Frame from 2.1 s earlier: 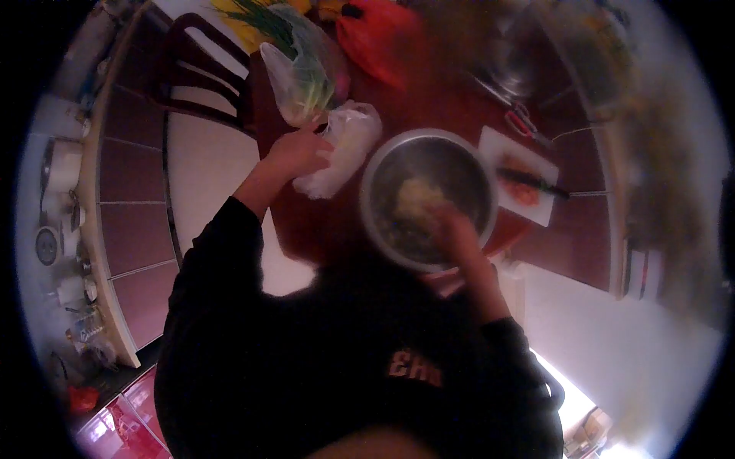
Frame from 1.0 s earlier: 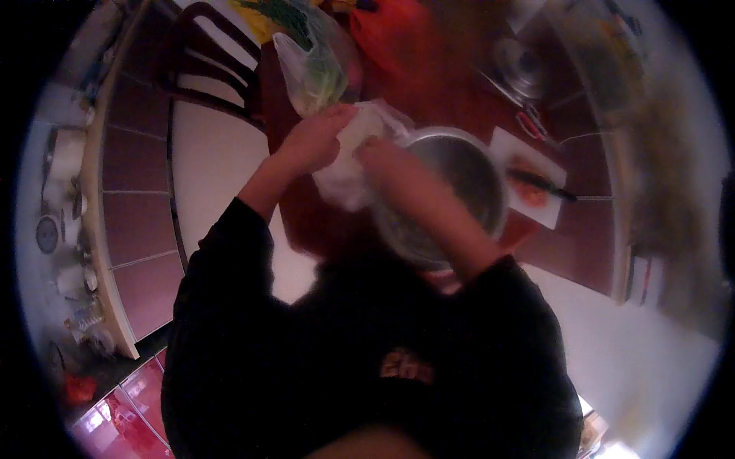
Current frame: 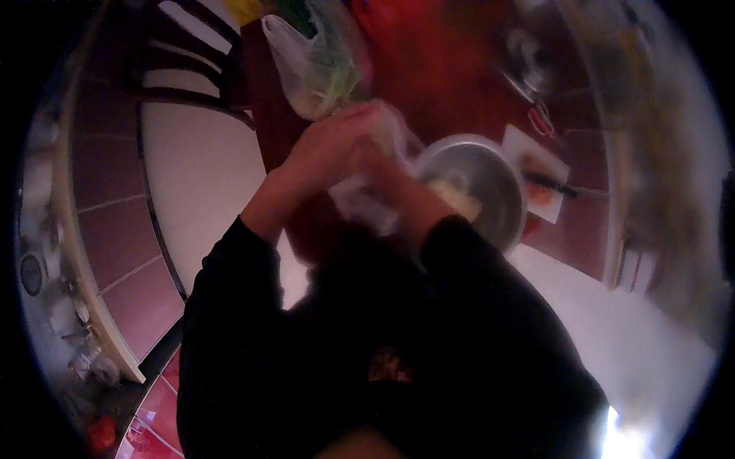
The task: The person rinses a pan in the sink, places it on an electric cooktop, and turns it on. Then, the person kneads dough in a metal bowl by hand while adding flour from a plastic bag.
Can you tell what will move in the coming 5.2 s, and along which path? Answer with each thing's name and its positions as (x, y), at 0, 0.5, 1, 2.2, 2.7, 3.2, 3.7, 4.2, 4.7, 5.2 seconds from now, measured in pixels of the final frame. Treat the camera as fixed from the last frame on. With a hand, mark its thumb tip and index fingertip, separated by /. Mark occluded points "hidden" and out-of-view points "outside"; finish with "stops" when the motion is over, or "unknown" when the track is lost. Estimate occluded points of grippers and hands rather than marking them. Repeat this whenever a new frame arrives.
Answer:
left hand: (356, 139)/(379, 107) (341, 145)/(368, 115) (355, 148)/(386, 119) (318, 139)/(317, 115) (313, 154)/(337, 145) (313, 157)/(339, 150) (344, 183)/(332, 159) (344, 204)/(356, 186) (360, 207)/(367, 185) (350, 238)/(335, 228)
right hand: (339, 149)/(337, 140) (347, 156)/(342, 144) (439, 205)/(428, 180) (345, 147)/(343, 140) (337, 156)/(336, 148) (334, 159)/(334, 152) (346, 161)/(341, 153) (417, 152)/(396, 158) (472, 210)/(466, 195) (472, 204)/(472, 179)

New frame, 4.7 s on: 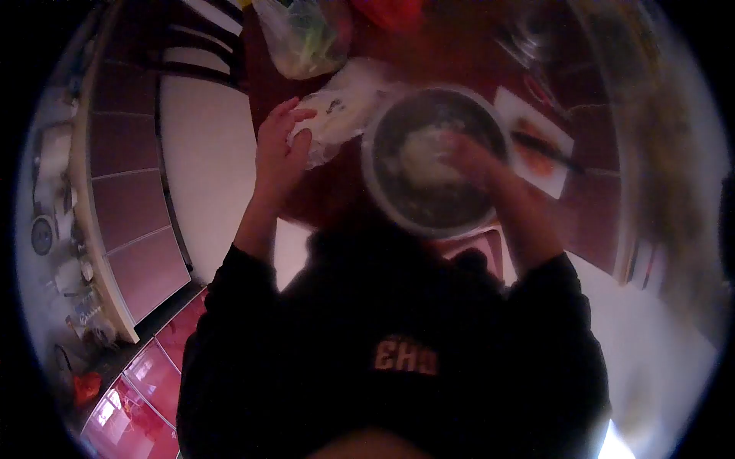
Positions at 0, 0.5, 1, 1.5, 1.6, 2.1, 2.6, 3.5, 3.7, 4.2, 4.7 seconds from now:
lump of dough: (430, 157) (430, 157) (425, 158) (424, 156) (424, 155) (422, 162) (417, 164) (423, 148) (423, 173) (421, 151) (417, 166)
left hand: (303, 134)/(310, 113) (304, 171)/(290, 162) (398, 198)/(403, 191) (394, 203)/(391, 193) (394, 202)/(394, 191) (394, 197)/(394, 188) (394, 196)/(393, 184) (396, 197)/(395, 184) (399, 190)/(396, 176) stops
right hand: (441, 157)/(438, 144) (450, 160)/(451, 134) (421, 191)/(412, 179) (440, 178)/(435, 155) (430, 195)/(419, 176) (447, 174)/(439, 155) (439, 153)/(435, 138) (409, 201)/(399, 192) (405, 153)/(398, 141) (414, 192)/(409, 168) (443, 176)/(442, 163)

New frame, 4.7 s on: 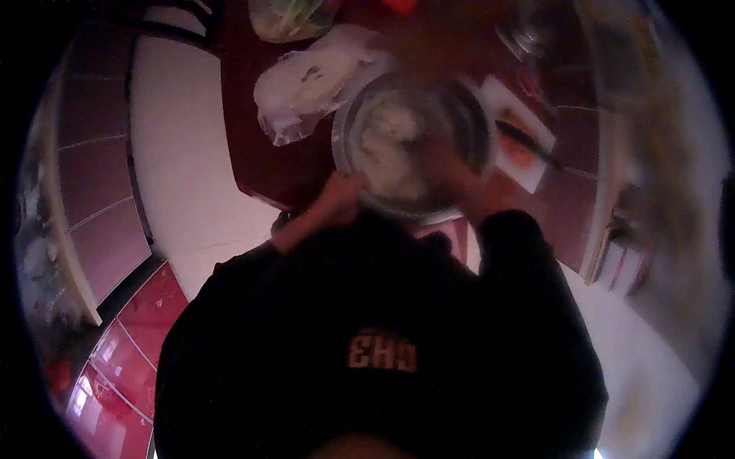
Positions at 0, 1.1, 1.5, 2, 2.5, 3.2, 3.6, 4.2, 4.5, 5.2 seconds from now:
lump of dough: (390, 149) (401, 135) (401, 166) (393, 155) (399, 157) (407, 127) (395, 147) stops
right hand: (417, 162)/(418, 148) (378, 183)/(377, 172) (391, 135)/(385, 117) (404, 200)/(394, 177) (403, 129)/(399, 112) (381, 172)/(378, 161) (406, 124)/(410, 113) (406, 128)/(408, 108) (413, 155)/(407, 137) (392, 169)/(383, 158)

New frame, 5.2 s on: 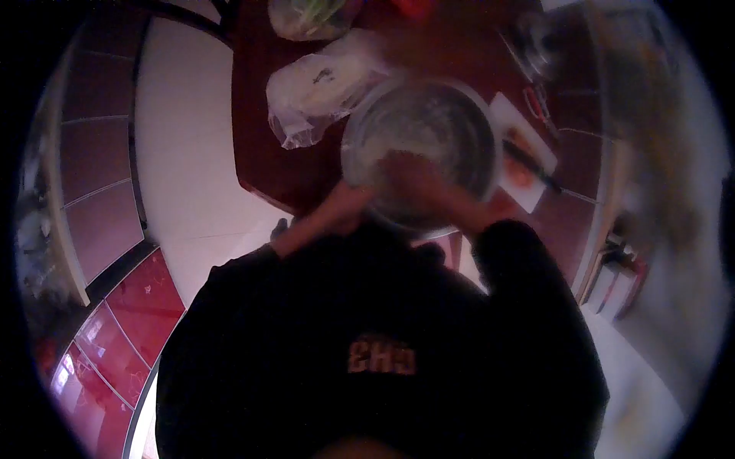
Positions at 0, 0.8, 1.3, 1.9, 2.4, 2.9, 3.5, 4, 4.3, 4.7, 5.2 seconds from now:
large metal mixing bowl: (421, 154) (421, 156) (422, 154) (419, 160) (415, 159) (405, 156) (413, 154) (404, 164) (403, 175) (404, 163) (407, 164)
lump of dough: (396, 156) (395, 153) (396, 145) (406, 170) (397, 178) (398, 169) (387, 171) (392, 175) (385, 184) (413, 154) (419, 149)
left hand: (384, 190)/(383, 174) (378, 193)/(377, 174) (381, 186)/(381, 168) (376, 192)/(380, 173) (360, 202)/(365, 180) (358, 200)/(361, 184) (370, 198)/(367, 185) (353, 152)/(347, 128) (343, 168)/(349, 135) (345, 169)/(341, 140) (347, 177)/(355, 147)
right hand: (395, 181)/(387, 168) (408, 189)/(408, 163) (421, 171)/(414, 159) (366, 167)/(367, 157) (411, 132)/(409, 120) (354, 167)/(348, 156) (404, 162)/(399, 150) (418, 171)/(425, 152) (400, 137)/(406, 121) (366, 180)/(367, 164) (351, 158)/(352, 149)

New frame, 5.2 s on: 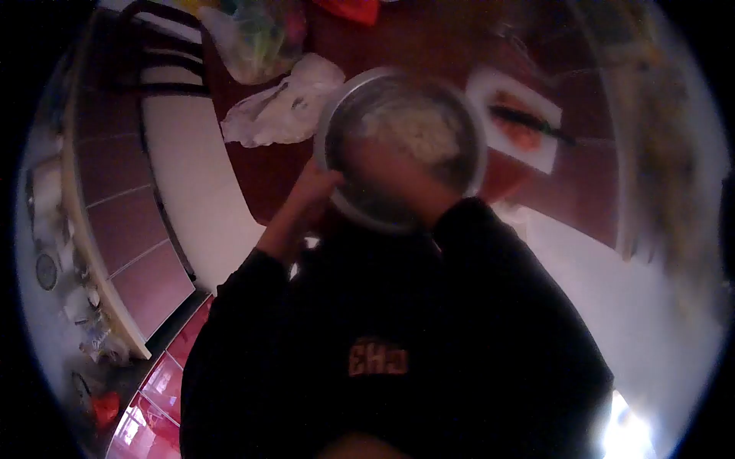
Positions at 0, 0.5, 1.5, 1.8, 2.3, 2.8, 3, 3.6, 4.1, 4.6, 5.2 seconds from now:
large metal mixing bowl: (401, 149) (402, 147) (398, 140) (398, 141) (394, 135) (398, 133) (398, 133) (388, 132) (386, 136) (383, 135) (379, 138)
lump of dough: (416, 133) (394, 142) (390, 134) (383, 145) (385, 149) (390, 137) (388, 135) (380, 141) (371, 136) (381, 140) (376, 140)
left hand: (345, 179)/(347, 149) (349, 168)/(350, 149) (342, 162)/(347, 140) (350, 168)/(358, 159) (354, 175)/(362, 160) (360, 179)/(362, 156) (358, 180)/(358, 156) (349, 182)/(354, 159) (348, 180)/(355, 164) (350, 178)/(351, 159) (346, 175)/(350, 156)
right hand: (351, 161)/(350, 152) (408, 125)/(407, 115) (379, 148)/(378, 136) (395, 143)/(395, 128) (395, 127)/(387, 109) (435, 138)/(433, 130) (434, 121)/(436, 117) (406, 119)/(409, 103) (366, 178)/(363, 165) (408, 130)/(404, 118) (415, 125)/(404, 116)

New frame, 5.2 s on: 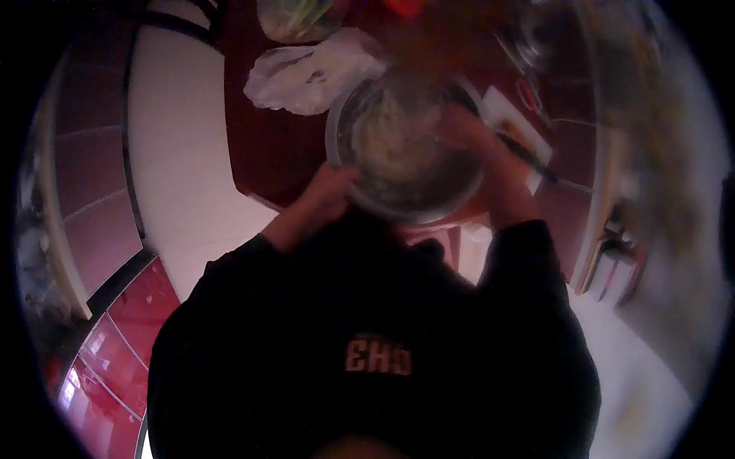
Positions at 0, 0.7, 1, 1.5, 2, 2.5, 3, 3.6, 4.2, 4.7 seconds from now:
left hand: (365, 173)/(370, 153) (362, 179)/(368, 164) (368, 178)/(373, 160) (368, 179)/(373, 160) (372, 182)/(376, 160) (369, 187)/(375, 168) (367, 192)/(372, 172) (370, 183)/(372, 164) (371, 189)/(374, 173) (378, 176)/(379, 161)
right hand: (429, 138)/(419, 125) (386, 187)/(381, 172) (396, 137)/(396, 117) (396, 140)/(397, 118) (411, 175)/(406, 156) (396, 169)/(393, 149) (400, 132)/(400, 118) (424, 131)/(424, 126) (394, 180)/(389, 163) (418, 136)/(414, 120)

